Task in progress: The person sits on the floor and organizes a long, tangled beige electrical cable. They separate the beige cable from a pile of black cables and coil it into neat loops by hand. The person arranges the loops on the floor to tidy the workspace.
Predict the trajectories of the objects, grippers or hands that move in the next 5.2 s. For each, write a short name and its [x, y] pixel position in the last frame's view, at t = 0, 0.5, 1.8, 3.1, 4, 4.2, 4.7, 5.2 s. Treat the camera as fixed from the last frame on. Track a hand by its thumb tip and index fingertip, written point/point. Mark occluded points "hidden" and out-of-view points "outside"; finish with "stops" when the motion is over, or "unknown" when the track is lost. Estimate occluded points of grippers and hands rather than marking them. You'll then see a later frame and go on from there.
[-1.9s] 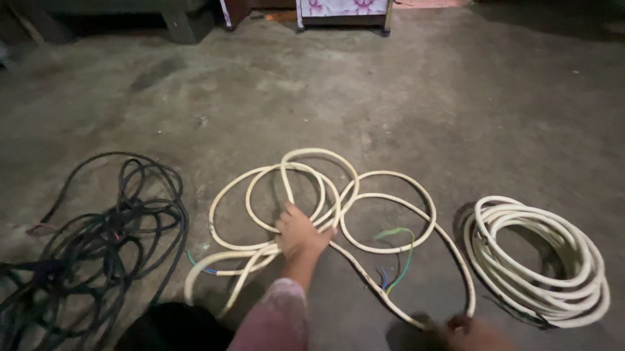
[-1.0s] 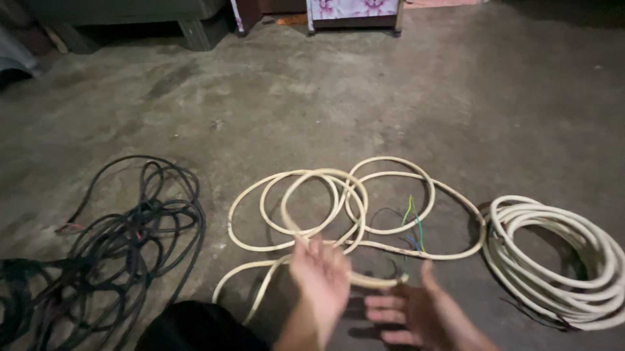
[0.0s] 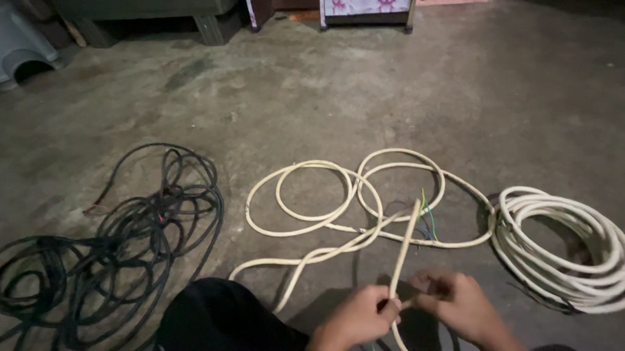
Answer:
long loose beige cable: [356, 224] [365, 233] [353, 217] [362, 222] [363, 234] stops
left hand: [394, 303]/[396, 308] [355, 249]/[360, 276] [330, 258]/[356, 265] [430, 294]/[410, 290] [386, 270]/[400, 288] [420, 318]/[412, 300] [417, 316]/[416, 308] [385, 254]/[386, 267]
right hand: [419, 299]/[414, 283] [430, 271]/[423, 283] [378, 304]/[365, 297] [467, 280]/[441, 288] [417, 287]/[439, 318] [432, 267]/[396, 312] [429, 263]/[395, 319] [433, 259]/[408, 274]

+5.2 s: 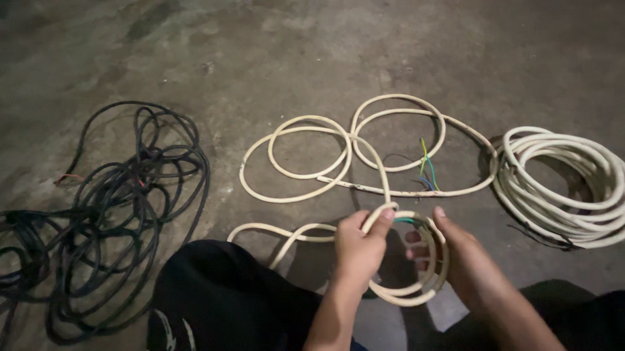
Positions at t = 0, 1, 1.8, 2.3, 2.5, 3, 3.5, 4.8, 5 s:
long loose beige cable: [366, 193] [367, 193] [359, 182] [361, 183] [361, 185] [364, 185] [357, 189] [374, 148] [352, 175]
left hand: [390, 210]/[391, 223] [373, 208]/[385, 232] [323, 205]/[349, 220] [366, 217]/[386, 227] [380, 222]/[400, 233] [381, 214]/[394, 225] [340, 199]/[375, 231] outside [289, 112]/[295, 116]
right hand: [440, 212]/[413, 228] [432, 193]/[429, 222] [430, 215]/[405, 215] [469, 204]/[438, 203] [469, 201]/[440, 204] [468, 195]/[444, 203] [439, 200]/[425, 216] [490, 191]/[466, 201] [466, 207]/[452, 220]

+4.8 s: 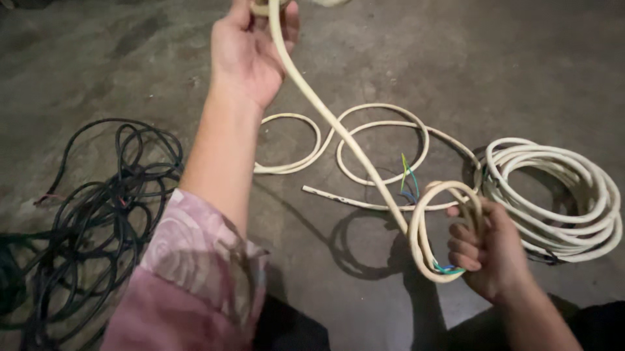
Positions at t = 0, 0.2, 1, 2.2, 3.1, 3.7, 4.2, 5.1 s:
long loose beige cable: [361, 161] [342, 186] [326, 190] [325, 193] [325, 193] [325, 191] [318, 190] [320, 183]
left hand: outside [279, 124]/[286, 128] [263, 203]/[227, 199] [297, 214]/[276, 207] [266, 214]/[271, 204] [334, 221]/[325, 226] [228, 184]/[222, 199] [258, 176]/[237, 163]
right hand: [478, 203]/[454, 213] [454, 219]/[441, 232] [453, 227]/[445, 241] [435, 228]/[429, 244] [328, 257]/[330, 238] [337, 246]/[336, 243] [346, 234]/[343, 239] [354, 247]/[349, 255]

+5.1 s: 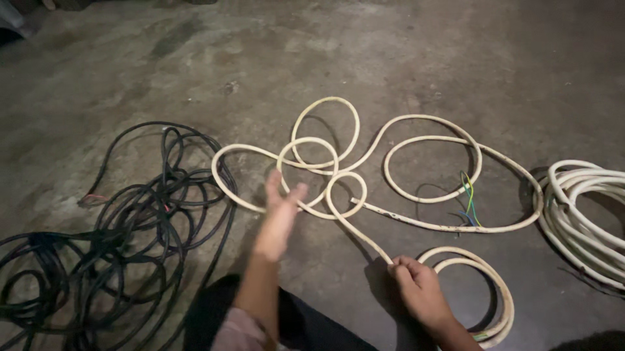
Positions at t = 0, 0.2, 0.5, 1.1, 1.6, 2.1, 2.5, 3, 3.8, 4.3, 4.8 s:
long loose beige cable: [361, 200] [357, 199] [356, 203] [358, 206] [369, 210] [370, 208] [365, 208] [377, 211] [378, 210] [386, 204] [371, 208]
left hand: [300, 191]/[275, 176] [341, 204]/[304, 181] [317, 181]/[311, 197] [349, 204]/[324, 215] [330, 198]/[334, 200] [209, 188]/[242, 191] [228, 171]/[245, 185] [337, 237]/[334, 239] [358, 198]/[365, 208] [379, 215]/[376, 213] [260, 166]/[259, 164]
right hand: [396, 269]/[390, 277] [395, 278]/[390, 284] [391, 276]/[385, 282] [361, 272]/[366, 253] [334, 255]/[343, 271] [413, 244]/[420, 279] [399, 264]/[414, 296] [419, 240]/[429, 225] [386, 270]/[387, 244] [374, 279]/[374, 260] [506, 258]/[506, 235]

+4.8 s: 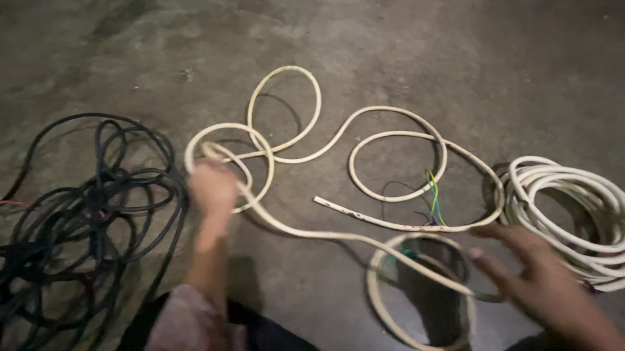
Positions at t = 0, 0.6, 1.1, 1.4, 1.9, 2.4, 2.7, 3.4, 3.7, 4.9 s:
long loose beige cable: [342, 207] [351, 209] [353, 212] [356, 212] [355, 211] [356, 214] stops
left hand: [220, 165]/[220, 162] [384, 259]/[375, 252] [399, 283]/[413, 272] [397, 249]/[399, 244] [399, 243]/[390, 233] [397, 264]/[391, 253] [394, 260]/[385, 253] [391, 258]/[386, 253] [400, 265]/[399, 255] [393, 260]/[384, 257]
right hand: [475, 258]/[476, 233] [416, 280]/[430, 249] [441, 269]/[438, 248] [450, 272]/[445, 260] [436, 300]/[447, 286] [438, 299]/[442, 272] [444, 298]/[445, 277] [428, 277]/[440, 270] [431, 281]/[439, 273] [442, 274]/[438, 265]

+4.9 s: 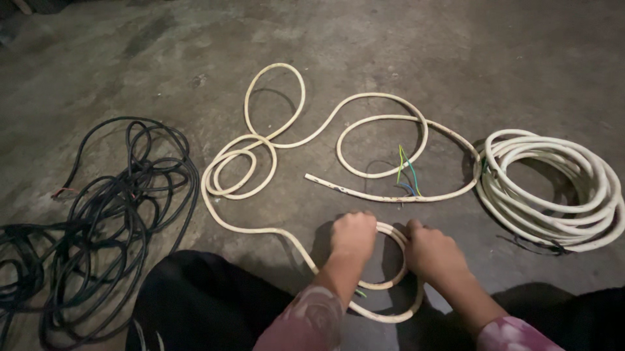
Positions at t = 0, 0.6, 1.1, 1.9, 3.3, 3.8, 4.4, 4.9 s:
long loose beige cable: [339, 190] [339, 189] [339, 191] [341, 188] [332, 180] stops
left hand: [372, 229]/[365, 227] [366, 231]/[363, 228] [376, 231]/[375, 227] [401, 261]/[373, 250] [356, 245]/[331, 224] [320, 214]/[288, 209] [330, 233]/[306, 205] [344, 234]/[321, 214]
right hand: [412, 238]/[411, 231] [405, 237]/[405, 227] [395, 234]/[405, 230] [398, 243]/[418, 236] [415, 243]/[415, 217] [418, 243]/[410, 219] [410, 245]/[400, 221] [403, 243]/[379, 222]

